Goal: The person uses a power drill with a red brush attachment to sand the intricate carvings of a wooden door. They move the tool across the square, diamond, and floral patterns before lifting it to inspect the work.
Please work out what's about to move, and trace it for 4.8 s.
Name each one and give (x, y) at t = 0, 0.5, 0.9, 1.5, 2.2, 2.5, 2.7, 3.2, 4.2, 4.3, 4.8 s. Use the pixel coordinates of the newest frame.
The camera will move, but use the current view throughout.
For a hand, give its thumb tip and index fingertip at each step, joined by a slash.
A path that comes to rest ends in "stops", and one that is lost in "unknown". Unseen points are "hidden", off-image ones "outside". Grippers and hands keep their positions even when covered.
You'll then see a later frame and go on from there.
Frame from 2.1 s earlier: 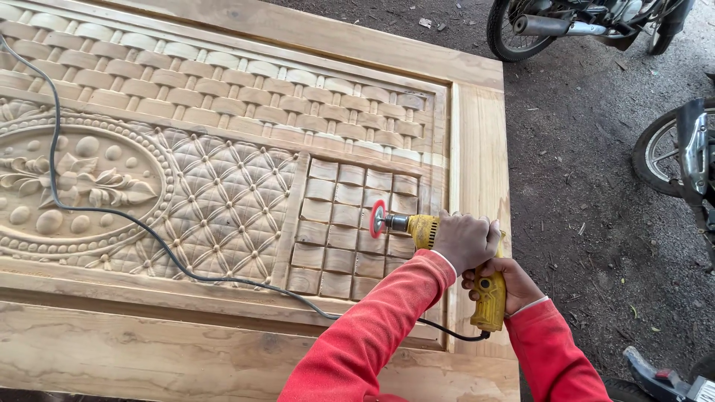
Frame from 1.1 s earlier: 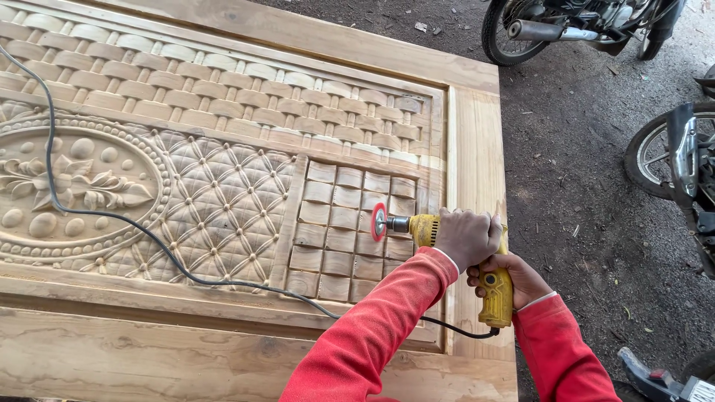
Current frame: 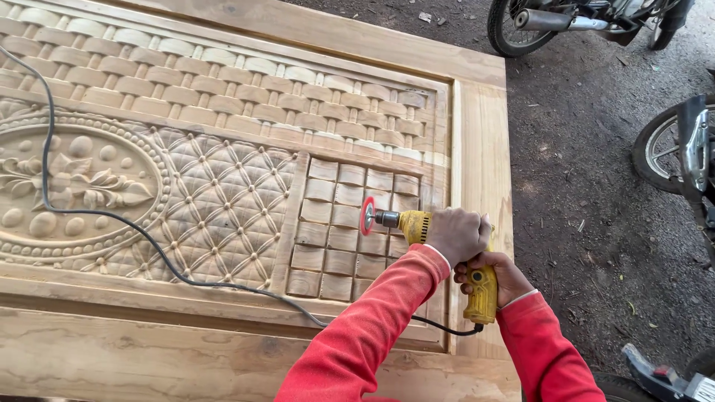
yellow power drill with red brush: (422, 228) (420, 229) (423, 233) (426, 235) (436, 246) (439, 251) (428, 248) (426, 247) (438, 273) (437, 272) (442, 276)
left hand: (487, 218)/(470, 234) (484, 226)/(465, 243) (485, 238)/(470, 248) (483, 243)/(472, 250) (507, 241)/(489, 260) (509, 252)/(491, 266) (493, 247)/(477, 265) (495, 242)/(477, 260) (511, 274)/(491, 286) (513, 272)/(494, 285) (517, 274)/(497, 287)
right hand: (474, 261)/(464, 260) (469, 267)/(461, 267) (467, 275)/(460, 273) (472, 276)/(464, 272) (494, 287)/(485, 285) (495, 293)/(486, 291) (480, 288)/(469, 287) (480, 286)/(472, 286) (492, 316)/(480, 314) (494, 317)/(482, 315) (498, 320)/(487, 317)

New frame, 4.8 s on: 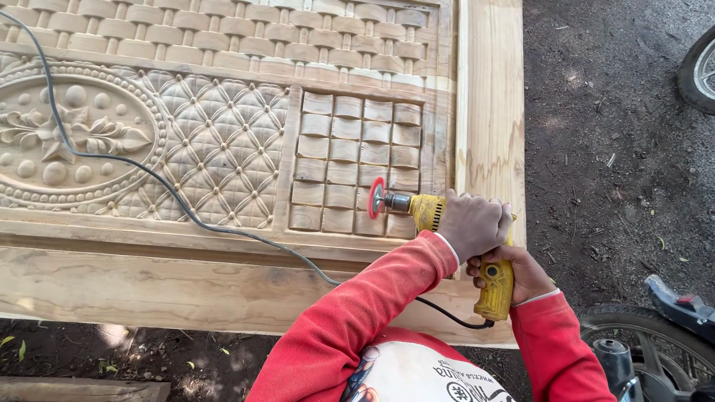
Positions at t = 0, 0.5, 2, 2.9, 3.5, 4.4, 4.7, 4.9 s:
yellow power drill with red brush: (432, 213) (438, 209) (426, 216) (443, 235) (408, 236) (454, 242) (447, 235) (433, 236)
left hand: (508, 208)/(487, 223) (514, 199)/(495, 213) (498, 212)/(481, 229) (518, 238)/(500, 250) (480, 241)/(456, 246) (544, 276)/(504, 259) (540, 262)/(503, 245) (522, 256)/(489, 240)
right hand: (489, 256)/(478, 253) (499, 249)/(486, 245) (483, 258)/(476, 257) (502, 284)/(497, 283) (462, 280)/(451, 279) (512, 300)/(502, 292) (507, 293)/(501, 278) (494, 291)/(489, 273)

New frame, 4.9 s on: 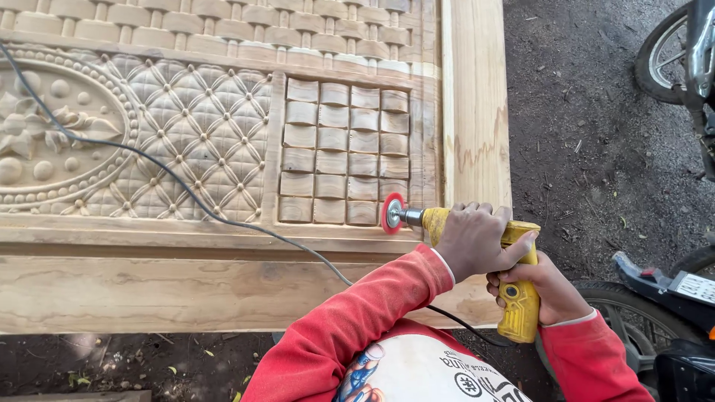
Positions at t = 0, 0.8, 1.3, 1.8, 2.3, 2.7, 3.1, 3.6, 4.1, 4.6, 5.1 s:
yellow power drill with red brush: (440, 226) (436, 227) (437, 206) (446, 200) (435, 191) (447, 175) (436, 171) (441, 168) (430, 164) (453, 168) (449, 161)
left hand: (532, 240)/(497, 226) (528, 241)/(495, 237) (522, 227)/(489, 219) (530, 220)/(499, 211) (517, 200)/(487, 198) (530, 186)/(495, 183) (519, 177)/(490, 164) (505, 185)/(481, 146) (502, 164)/(489, 155) (538, 175)/(513, 172) (527, 175)/(502, 173)
right hand: (503, 276)/(496, 259) (500, 281)/(494, 267) (490, 261)/(484, 246) (498, 254)/(491, 239) (487, 239)/(480, 224) (502, 224)/(492, 210) (495, 214)/(486, 199) (500, 207)/(491, 195) (488, 210)/(480, 196) (509, 217)/(502, 204) (495, 209)/(485, 200)

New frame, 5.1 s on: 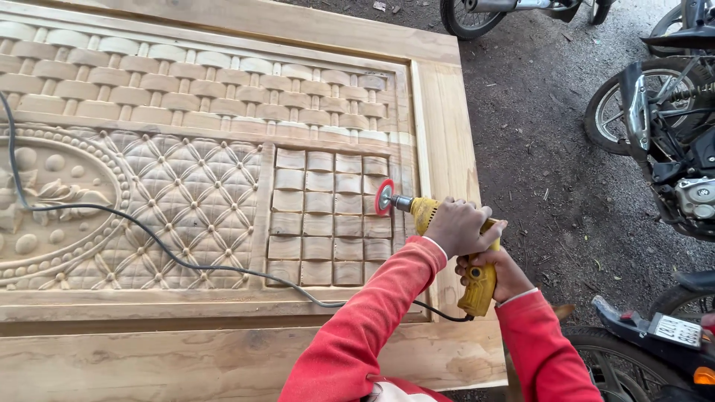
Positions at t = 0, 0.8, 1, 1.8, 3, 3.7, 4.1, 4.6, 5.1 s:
yellow power drill with red brush: (429, 214) (408, 228) (409, 226) (433, 187) (435, 196) (446, 183) (444, 180) (414, 175) (435, 181)
left hand: (502, 227)/(479, 225) (475, 263)/(443, 253) (479, 253)/(446, 250) (499, 183)/(478, 194) (496, 184)/(483, 199) (509, 174)/(494, 190) (506, 171)/(491, 188) (473, 169)/(462, 183) (491, 186)/(478, 198)
right hand: (477, 259)/(466, 249) (436, 285)/(426, 276) (444, 276)/(434, 267) (476, 215)/(464, 215) (490, 218)/(478, 220) (490, 213)/(479, 213) (483, 209)/(473, 210) (454, 205)/(445, 206) (472, 215)/(463, 209)

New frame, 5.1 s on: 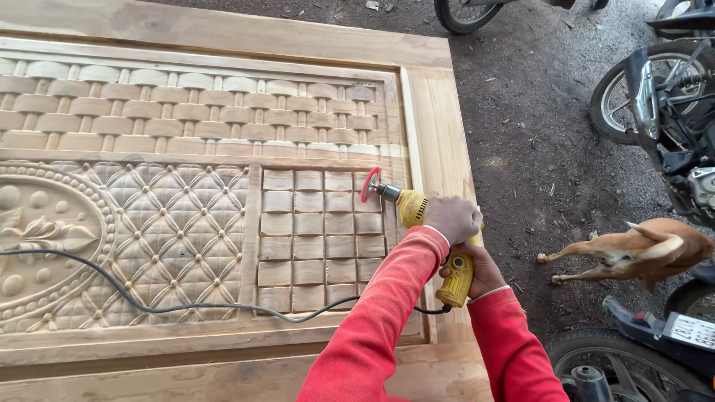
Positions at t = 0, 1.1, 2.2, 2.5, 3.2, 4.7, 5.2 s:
yellow power drill with red brush: (418, 210) (397, 208) (409, 194) (417, 215) (419, 229) (383, 189) (382, 212)
left hand: (476, 214)/(464, 226) (454, 217)/(437, 226) (466, 193)/(449, 191) (474, 206)/(457, 211) (468, 220)/(456, 228) (424, 183)/(415, 189) (424, 222)/(411, 225)
right hand: (459, 244)/(450, 237) (424, 247)/(414, 241) (462, 220)/(454, 221) (475, 235)/(468, 237) (476, 250)/(469, 252) (433, 209)/(427, 210) (420, 252)/(412, 249)

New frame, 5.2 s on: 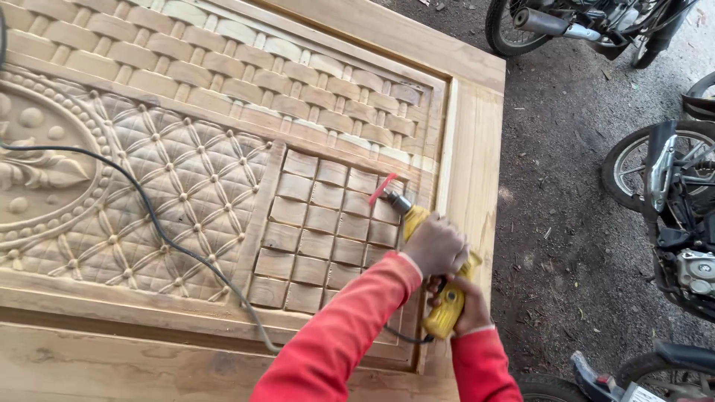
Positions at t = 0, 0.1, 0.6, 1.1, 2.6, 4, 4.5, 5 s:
yellow power drill with red brush: (420, 226) (422, 245) (396, 278) (388, 279) (390, 275) (303, 269) (291, 274) (298, 317)
left hand: (464, 248)/(448, 247) (461, 275)/(452, 263) (398, 255)/(419, 266) (379, 268)/(405, 272) (383, 262)/(406, 264) (294, 259)/(315, 256) (281, 262)/(306, 255) (289, 306)/(315, 296)
right hand: (451, 276)/(442, 270) (447, 305)/(439, 290) (390, 332)/(418, 289) (386, 332)/(414, 287) (401, 331)/(419, 281) (324, 329)/(333, 268) (315, 329)/(322, 273) (326, 382)/(331, 321)

